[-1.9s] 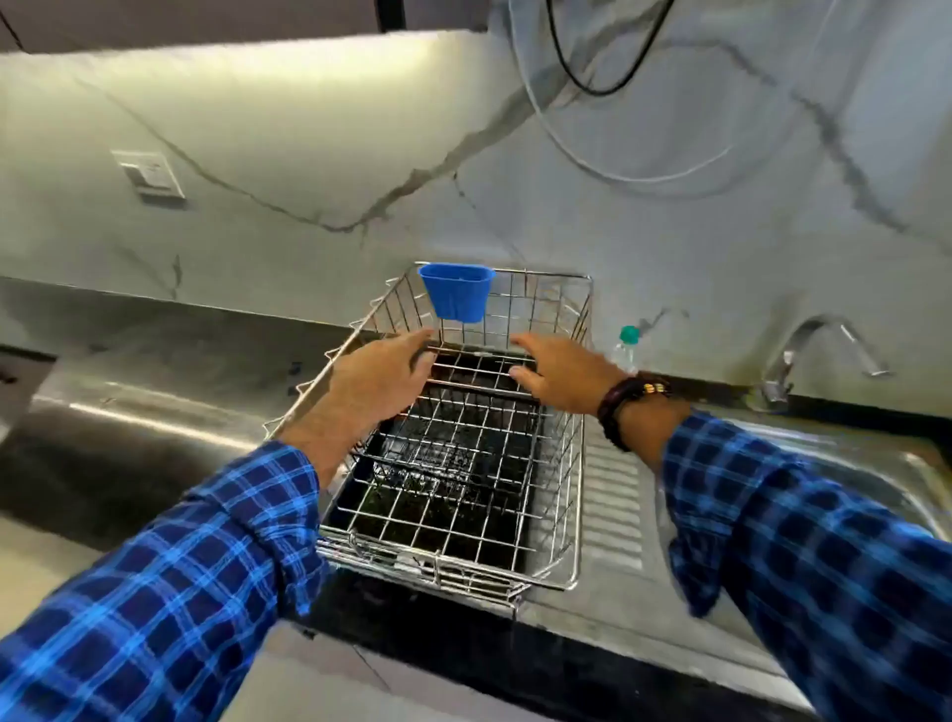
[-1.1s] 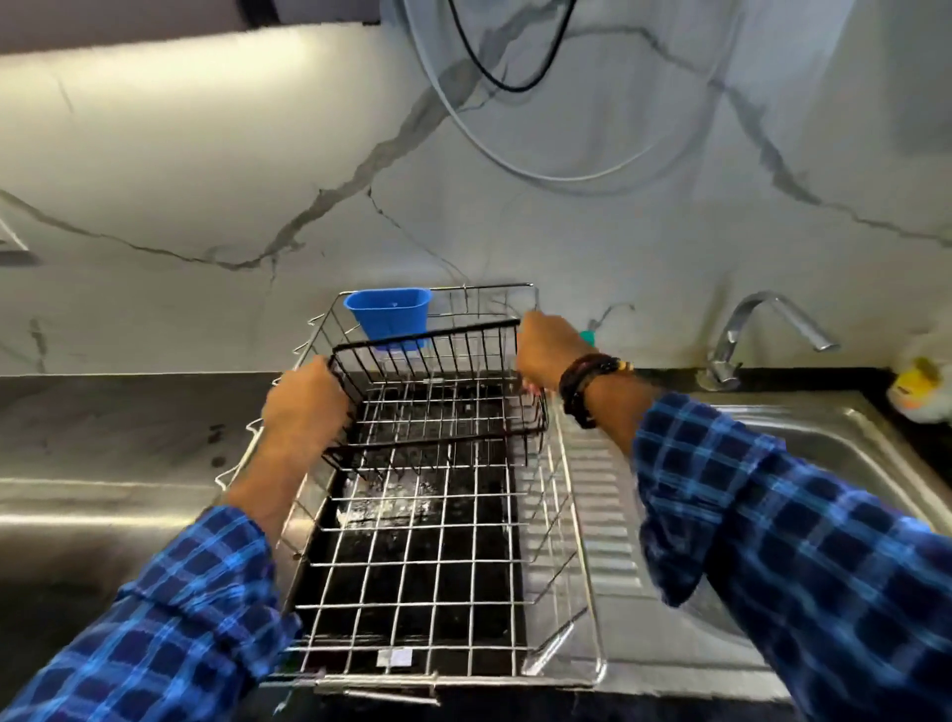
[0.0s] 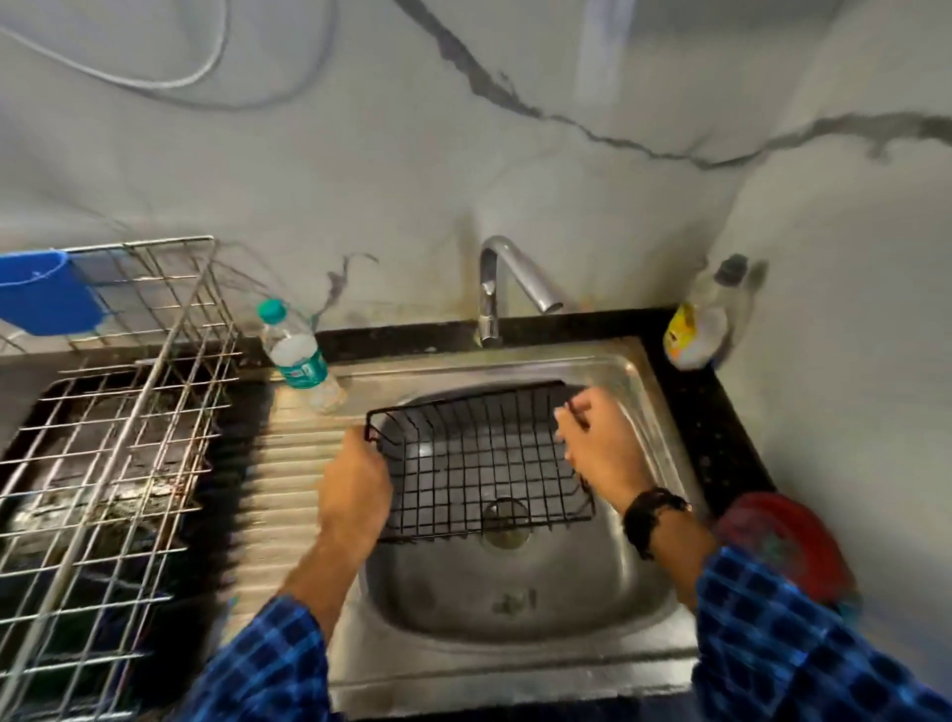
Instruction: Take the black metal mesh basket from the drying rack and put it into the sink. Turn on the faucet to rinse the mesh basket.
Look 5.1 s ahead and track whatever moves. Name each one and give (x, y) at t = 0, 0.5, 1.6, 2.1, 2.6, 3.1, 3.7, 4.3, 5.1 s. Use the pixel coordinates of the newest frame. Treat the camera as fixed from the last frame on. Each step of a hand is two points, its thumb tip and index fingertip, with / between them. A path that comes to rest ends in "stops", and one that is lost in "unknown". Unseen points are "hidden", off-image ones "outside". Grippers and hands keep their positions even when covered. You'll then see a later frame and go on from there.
black wire mesh basket: (479, 462) (510, 483) (510, 478) (509, 477) (508, 471) (508, 471) (509, 474) (540, 419) (532, 409)
chrome faucet: (509, 268) (509, 268) (509, 270) (489, 270) (492, 288) stops
left hand: (370, 446)/(369, 437) (438, 501)/(426, 466) (436, 493)/(423, 478) (434, 496)/(428, 478) (456, 393)/(458, 383) (483, 328)/(477, 335) (455, 506)/(447, 509) (451, 391)/(471, 420) (440, 382)/(465, 412)
right hand: (561, 406)/(565, 413) (583, 456)/(586, 436) (548, 254)/(523, 277) (488, 275)/(479, 295) (557, 460)/(549, 467) (579, 499)/(571, 512) (584, 489)/(588, 484) (589, 429)/(640, 409) (558, 396)/(541, 395)

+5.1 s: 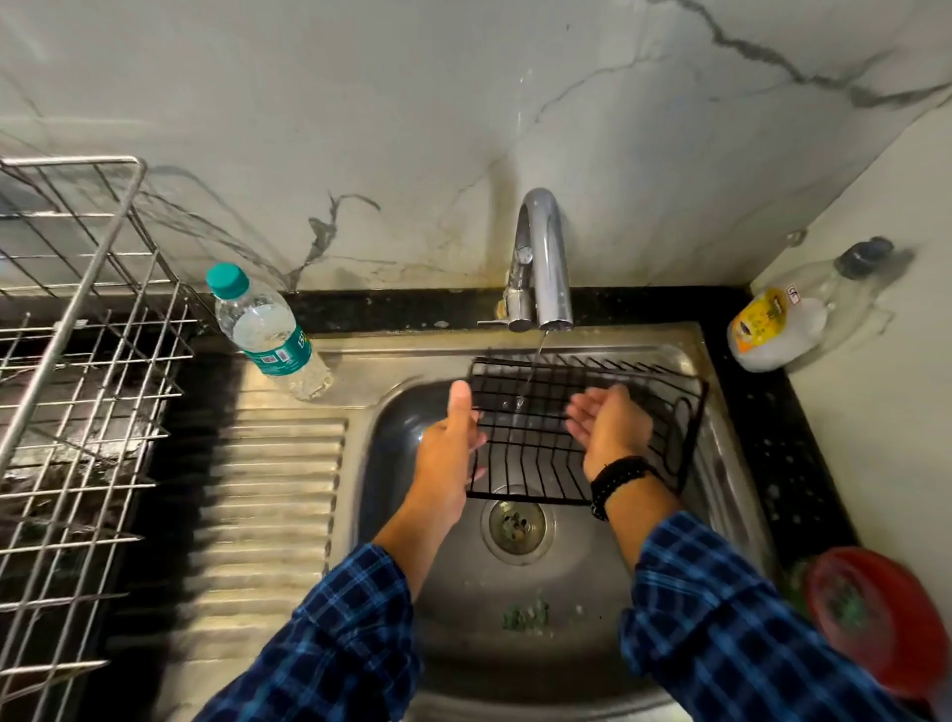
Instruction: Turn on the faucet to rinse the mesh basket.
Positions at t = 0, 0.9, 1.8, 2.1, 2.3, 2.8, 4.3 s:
black wire mesh basket: (580, 429) (592, 387) (570, 390) (601, 395) (560, 425) (558, 415) (561, 457)
left hand: (462, 386)/(485, 413) (451, 363)/(485, 365) (447, 378)/(487, 413) (464, 385)/(499, 415) (451, 407)/(470, 429) (462, 341)/(497, 375) (549, 380)/(529, 340)
right hand: (601, 397)/(579, 394) (478, 464)/(496, 406) (566, 346)/(590, 317) (466, 380)/(455, 341) (575, 366)/(568, 344) (594, 362)/(636, 387) (554, 345)/(547, 354)

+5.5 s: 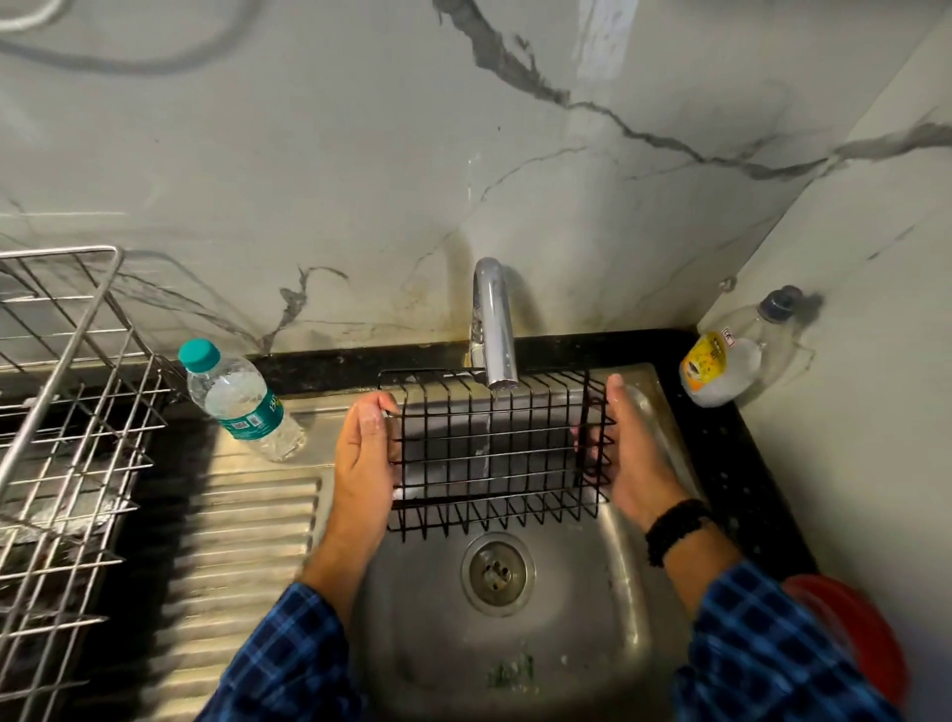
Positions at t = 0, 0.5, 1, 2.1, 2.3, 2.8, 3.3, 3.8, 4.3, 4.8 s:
black wire mesh basket: (497, 451) (495, 469) (482, 467) (517, 479) (499, 493) (530, 472) (597, 479) (535, 477) (435, 493) (460, 480)
left hand: (366, 404)/(405, 408) (384, 419)/(383, 410) (392, 386)/(429, 437) (448, 441)/(440, 461) (434, 463)/(401, 418) (442, 438)/(435, 454) (491, 466)/(485, 461) (449, 437)/(442, 451) (359, 503)/(368, 505) (377, 503)/(361, 461)
right hand: (612, 377)/(588, 390) (494, 377)/(529, 421) (552, 376)/(529, 404) (589, 407)/(560, 427) (572, 423)/(540, 416) (628, 381)/(600, 386) (677, 427)/(681, 391) (621, 452)/(606, 465) (505, 452)/(500, 390) (557, 422)/(560, 395)

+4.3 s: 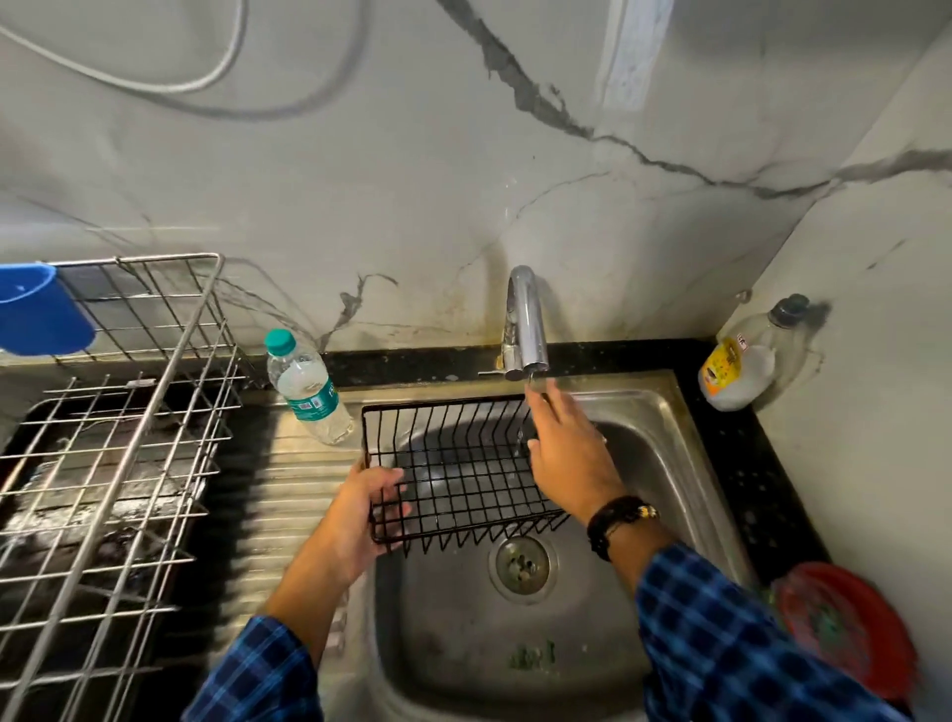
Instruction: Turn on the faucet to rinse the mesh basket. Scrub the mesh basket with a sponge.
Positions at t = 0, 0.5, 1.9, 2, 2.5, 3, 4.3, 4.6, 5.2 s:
black wire mesh basket: (469, 472) (492, 456) (559, 548) (590, 548) (567, 545) (584, 534) (616, 498) (581, 482) (551, 497)
small green sponge: hidden hidden (617, 516) (587, 504) hidden hidden (453, 473) (487, 487) (552, 515)
left hand: (403, 476)/(409, 481) (421, 471)/(408, 436) (463, 573)/(458, 529) (476, 570)/(475, 528) (469, 578)/(457, 502) (480, 575)/(461, 490) (467, 515)/(502, 522) (429, 503)/(483, 485) (413, 493)/(445, 470)
right hand: (532, 438)/(528, 383) (579, 409)/(582, 387) (621, 527)/(612, 507) (584, 508)/(585, 488) (559, 538)/(557, 531) (505, 588)/(500, 577) (461, 459)/(457, 456) (473, 581)/(467, 574) (648, 490)/(632, 473)

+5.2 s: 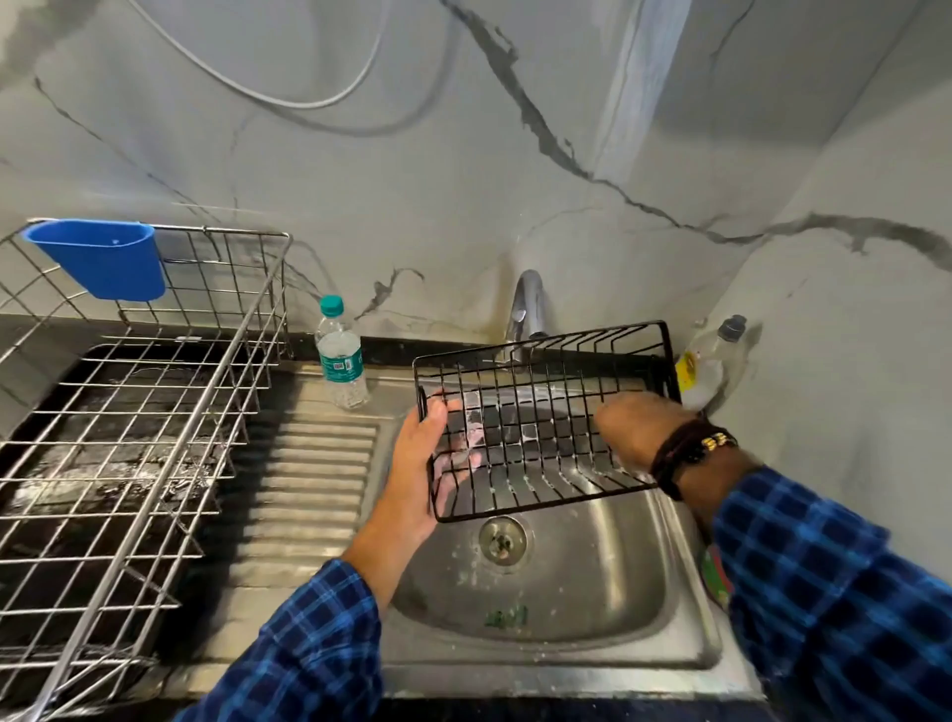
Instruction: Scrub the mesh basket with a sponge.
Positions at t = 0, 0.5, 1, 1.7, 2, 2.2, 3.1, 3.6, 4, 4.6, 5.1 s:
black wire mesh basket: (547, 423) (544, 433) (593, 459) (586, 441) (598, 439) (586, 414) (564, 403) (563, 440) (534, 428) (536, 441) (531, 434)
small green sponge: (544, 450) (583, 473) (510, 407) hidden hidden hidden (519, 493) (581, 407) (577, 459) (568, 382) (563, 407)
left hand: (446, 406)/(466, 404) (467, 417)/(462, 406) (518, 447)/(500, 434) (522, 457)/(519, 465) (527, 463)/(525, 460) (526, 450)/(513, 442) (500, 458)/(504, 434) (497, 460)/(488, 433) (482, 423)/(464, 404) (495, 438)/(456, 383) (505, 430)/(459, 357)
right hand: (619, 431)/(607, 424) (593, 433)/(590, 428) (511, 414)/(512, 407) (496, 426)/(499, 417) (587, 377)/(590, 371) (523, 383)/(526, 375) (529, 486)/(519, 475) (605, 400)/(595, 396) (582, 450)/(579, 449) (571, 388)/(569, 395) (609, 419)/(598, 415)

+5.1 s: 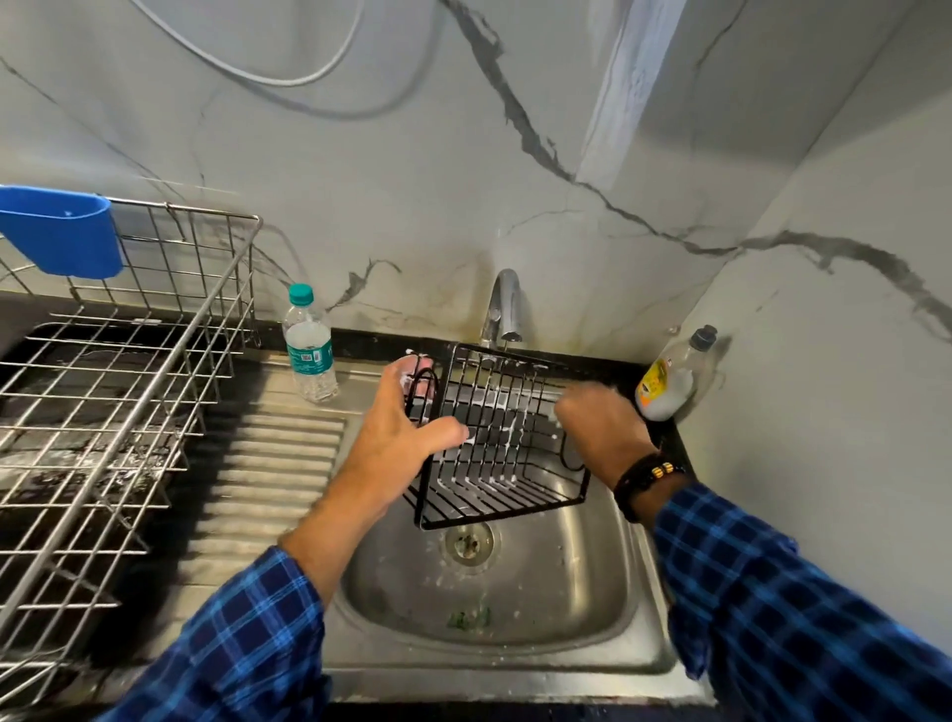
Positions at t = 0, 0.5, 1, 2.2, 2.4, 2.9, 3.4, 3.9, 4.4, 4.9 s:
black wire mesh basket: (497, 436) (514, 429) (509, 419) (506, 443) (496, 452) (501, 454) (518, 450) (529, 446) (537, 472) (543, 480)
small green sponge: (533, 410) (527, 436) (521, 462) (518, 482) (565, 423) (551, 459) (572, 485) (594, 514) (554, 430) (528, 385)
left hand: (470, 431)/(428, 354) (471, 452)/(442, 369) (481, 455)/(434, 363) (476, 438)/(421, 370) (471, 435)/(415, 371) (453, 431)/(426, 389) (466, 435)/(443, 397) (469, 423)/(454, 404) (473, 438)/(461, 454) (488, 457)/(476, 450)
right hand: (578, 423)/(568, 418) (569, 445)/(557, 443) (528, 457)/(525, 458) (532, 470)/(524, 466) (584, 425)/(569, 419) (566, 448)/(558, 449) (572, 434)/(564, 435) (597, 502)/(593, 500) (588, 433)/(578, 437) (543, 384)/(535, 377)

